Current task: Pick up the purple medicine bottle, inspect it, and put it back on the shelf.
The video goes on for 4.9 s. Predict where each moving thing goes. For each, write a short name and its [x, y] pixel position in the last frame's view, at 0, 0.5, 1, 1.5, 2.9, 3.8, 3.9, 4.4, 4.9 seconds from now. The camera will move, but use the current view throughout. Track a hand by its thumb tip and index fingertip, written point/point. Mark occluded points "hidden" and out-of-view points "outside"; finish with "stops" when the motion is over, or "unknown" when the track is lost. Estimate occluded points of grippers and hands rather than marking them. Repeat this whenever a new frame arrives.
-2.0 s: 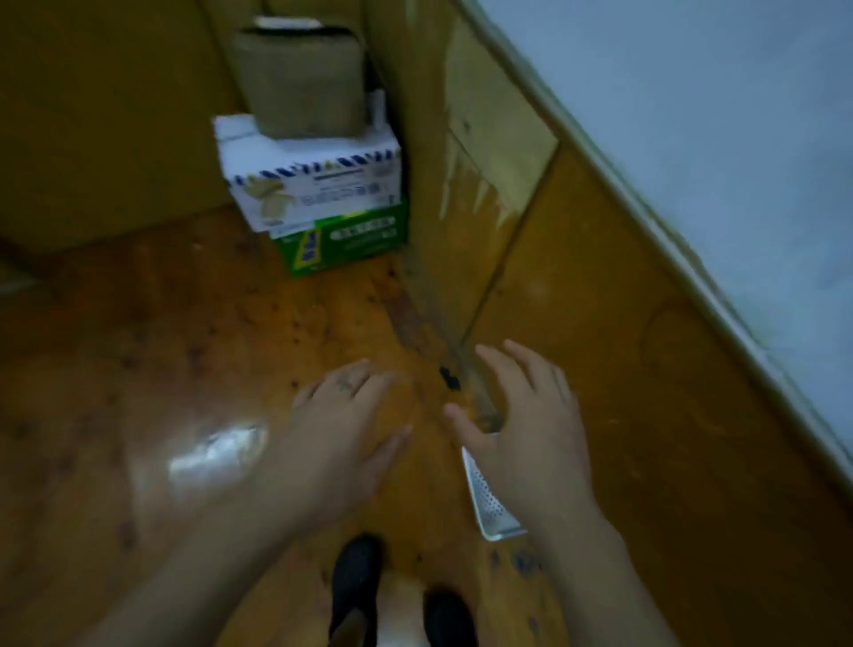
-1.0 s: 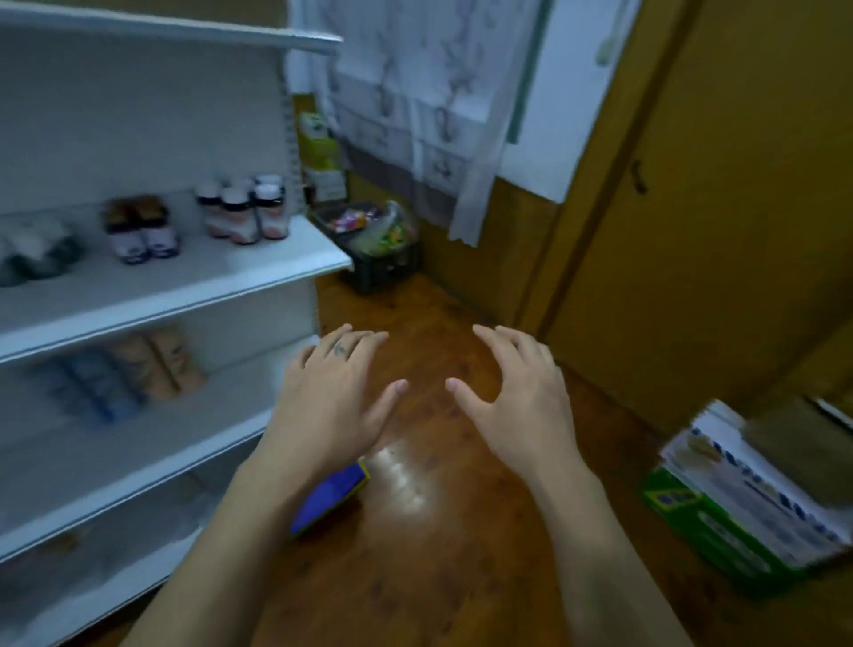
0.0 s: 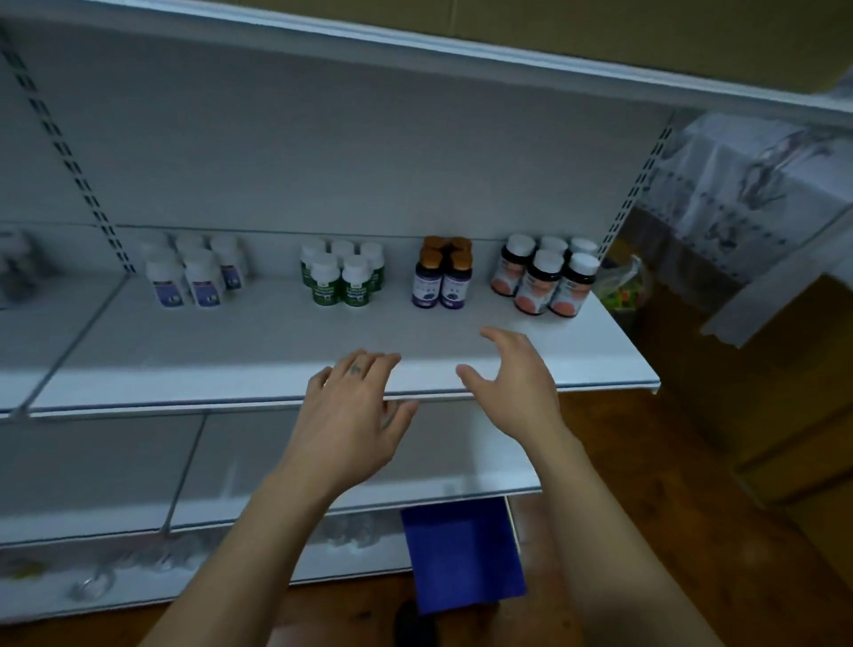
purple medicine bottle with orange cap: [456, 280] [457, 277] [462, 305] [486, 316] [481, 300] [472, 324] [472, 323] [472, 321] [482, 312]
left hand: [415, 397]/[397, 350] [444, 328]/[423, 295] [451, 337]/[431, 295] [508, 362]/[484, 242] [504, 345]/[482, 232] [494, 365]/[466, 271] [494, 364]/[466, 271] [499, 363]/[463, 261] [510, 348]/[491, 258]
right hand: [461, 363]/[482, 327] [449, 289]/[466, 277] [455, 311]/[469, 302] [498, 309]/[481, 294] [505, 293]/[466, 274] [491, 329]/[463, 301] [491, 328]/[464, 299] [483, 327]/[464, 298] [490, 298]/[466, 296]

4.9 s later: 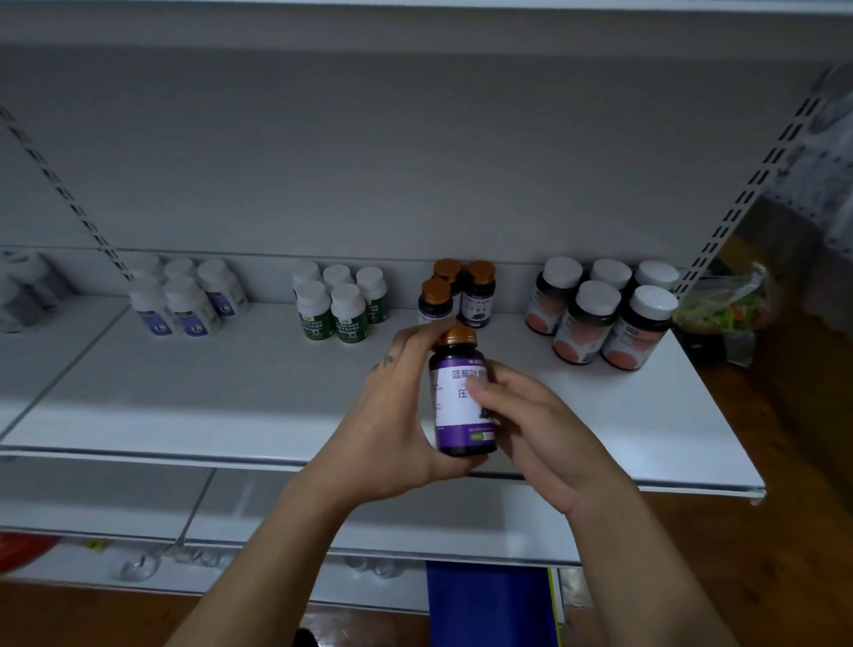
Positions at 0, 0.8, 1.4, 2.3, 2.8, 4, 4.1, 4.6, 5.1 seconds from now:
purple medicine bottle with orange cap: [462, 392] [476, 392] [511, 410] [473, 416] [415, 401] [142, 400] [144, 403] [102, 391] [198, 372]
left hand: [489, 460]/[469, 322] [490, 471]/[454, 312] [514, 482]/[469, 317] [485, 470]/[466, 326] [473, 471]/[434, 329] [352, 456]/[348, 334] [346, 440]/[344, 342] [311, 435]/[319, 364] [346, 432]/[345, 365]
right hand: [461, 384]/[440, 368] [468, 414]/[440, 376] [502, 392]/[455, 384] [464, 407]/[444, 389] [458, 416]/[433, 390] [360, 424]/[368, 389] [347, 423]/[364, 387] [349, 407]/[354, 381] [356, 415]/[365, 375]

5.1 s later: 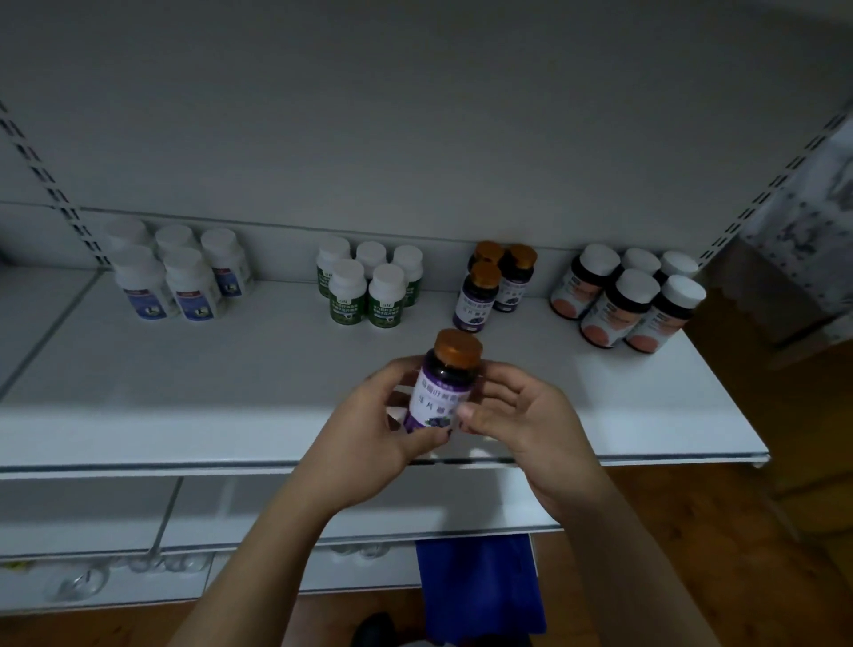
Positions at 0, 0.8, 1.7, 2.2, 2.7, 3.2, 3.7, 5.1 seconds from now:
purple medicine bottle with orange cap: [443, 384] [554, 302] [540, 294] stops
purple medicine bottle with orange cap: [476, 296] [476, 296] [479, 298] [473, 312] [550, 393] [551, 404] [527, 372] [560, 398]
left hand: [447, 428]/[439, 356] [500, 336]/[474, 290] [460, 356]/[442, 301] [455, 379]/[434, 317] [552, 477]/[549, 331] [558, 493]/[561, 320] [549, 452]/[531, 289] [560, 466]/[566, 323]
right hand: [459, 410]/[461, 367] [531, 292]/[537, 274] [483, 254]/[506, 250] [487, 287]/[501, 291] [588, 340]/[585, 330] [586, 351]/[555, 340] [549, 394]/[505, 342] [581, 405]/[536, 359]

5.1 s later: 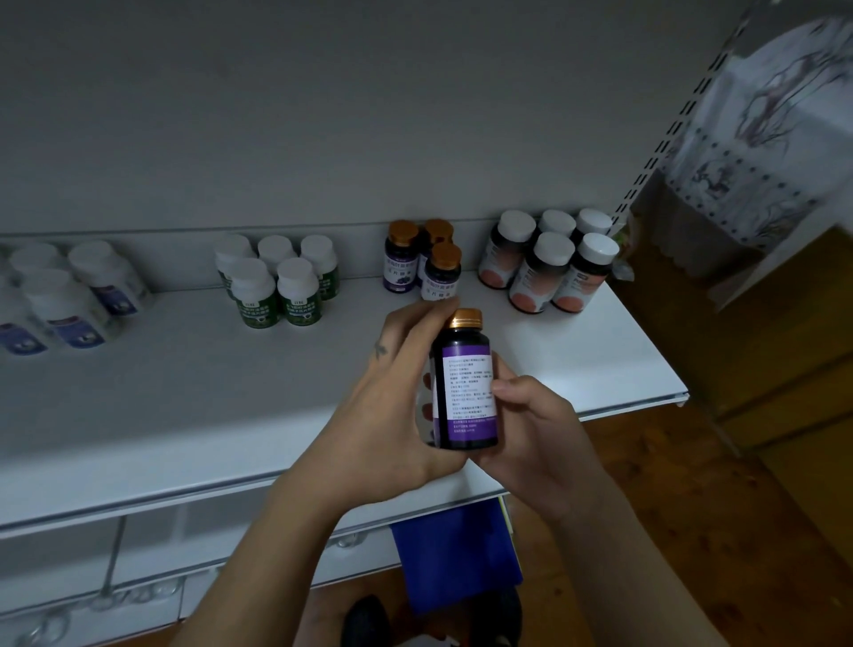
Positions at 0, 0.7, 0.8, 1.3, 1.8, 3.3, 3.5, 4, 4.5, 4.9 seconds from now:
purple medicine bottle with orange cap: [465, 380] [435, 377] [437, 378] [440, 374] [455, 366] [437, 358] [432, 361] [407, 356] [418, 377] [406, 375]
left hand: [472, 448]/[460, 303] [472, 455]/[430, 292] [469, 454]/[435, 295] [470, 454]/[439, 305] [478, 431]/[434, 298] [487, 414]/[434, 298] [451, 399]/[425, 320] [450, 401]/[395, 328] [447, 417]/[415, 340] [422, 416]/[393, 348]
right hand: [477, 388]/[439, 344] [435, 408]/[420, 363] [431, 412]/[419, 368] [454, 391]/[430, 367] [453, 395]/[448, 347] [456, 368]/[443, 344] [428, 399]/[441, 336] [439, 366]/[455, 321] [454, 347]/[455, 324] [404, 340]/[418, 326]

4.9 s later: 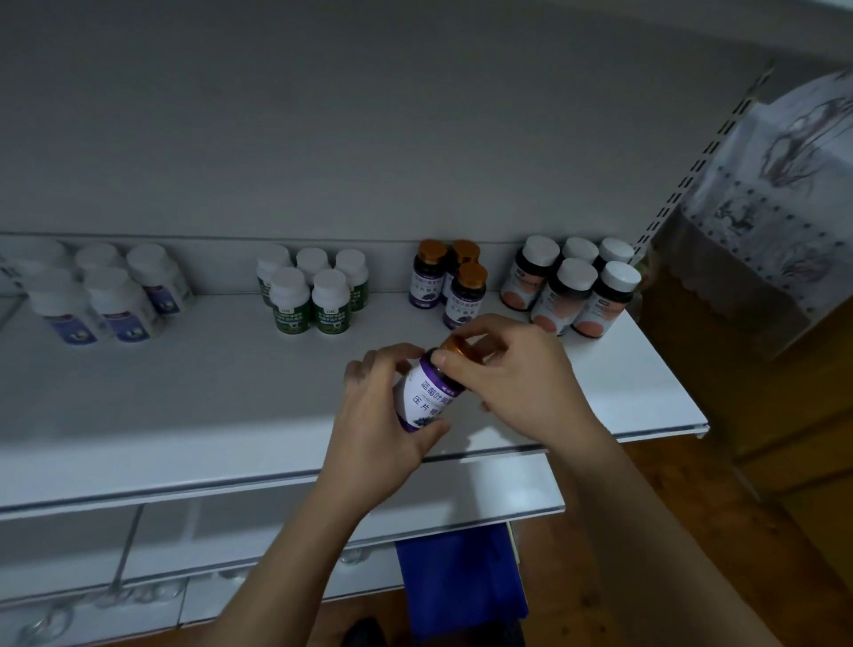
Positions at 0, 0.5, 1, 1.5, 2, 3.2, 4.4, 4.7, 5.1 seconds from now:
purple medicine bottle with orange cap: [432, 386] [423, 312] [429, 301] stops
purple medicine bottle with orange cap: [462, 255] [462, 255] [462, 255] [462, 255] [472, 252] [497, 386] [422, 365] [440, 367] [439, 381]
left hand: [446, 426]/[423, 358] [410, 370]/[376, 324] [410, 351]/[387, 308] [446, 333]/[416, 295] [469, 317]/[437, 278] [535, 478]/[497, 329] [464, 442]/[423, 316] [481, 443]/[443, 321] [462, 431]/[436, 332]
right hand: [435, 350]/[447, 338] [419, 292]/[430, 277] [426, 275]/[444, 269] [471, 241]/[491, 247] [462, 251]/[482, 251] [541, 329]/[516, 311] [445, 377]/[442, 304] [462, 378]/[460, 306] [459, 391]/[466, 328]

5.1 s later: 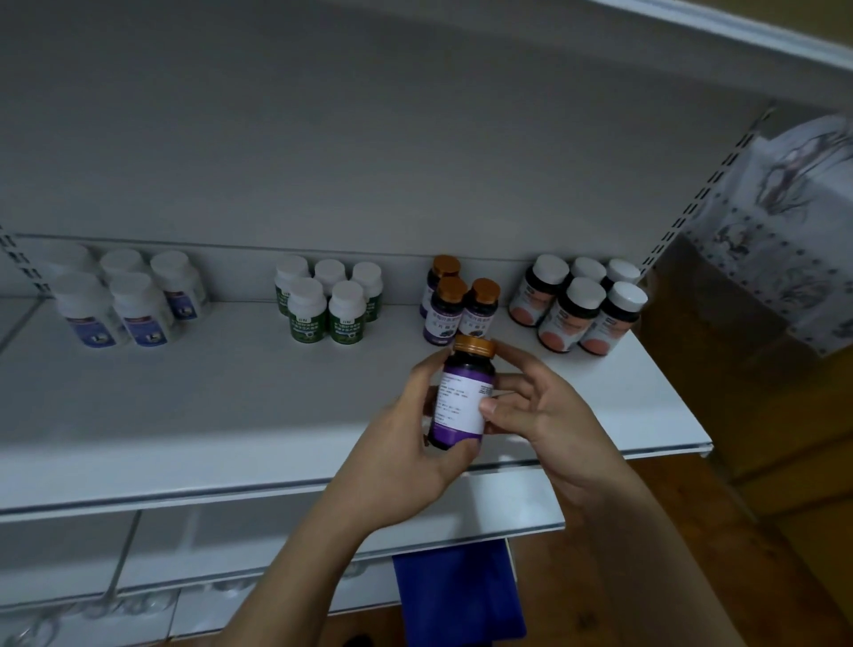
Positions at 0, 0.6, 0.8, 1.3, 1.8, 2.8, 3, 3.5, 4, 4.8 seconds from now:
purple medicine bottle with orange cap: [461, 394] [436, 395] [436, 388] [447, 391] [447, 400] [434, 407] [438, 404] [449, 415] [502, 405] [584, 372]
left hand: [482, 443]/[459, 345] [471, 456]/[429, 353] [464, 445]/[420, 343] [468, 456]/[440, 353] [460, 463]/[437, 364] [470, 461]/[435, 367] [452, 443]/[418, 363] [464, 455]/[455, 391] [511, 423]/[505, 379] [600, 418]/[563, 359]
right hand: [477, 403]/[485, 343] [456, 397]/[449, 362] [459, 390]/[451, 357] [472, 389]/[462, 359] [468, 405]/[462, 367] [455, 396]/[452, 383] [465, 393]/[457, 374] [475, 392]/[467, 384] [529, 368]/[513, 371] [601, 356]/[590, 340]

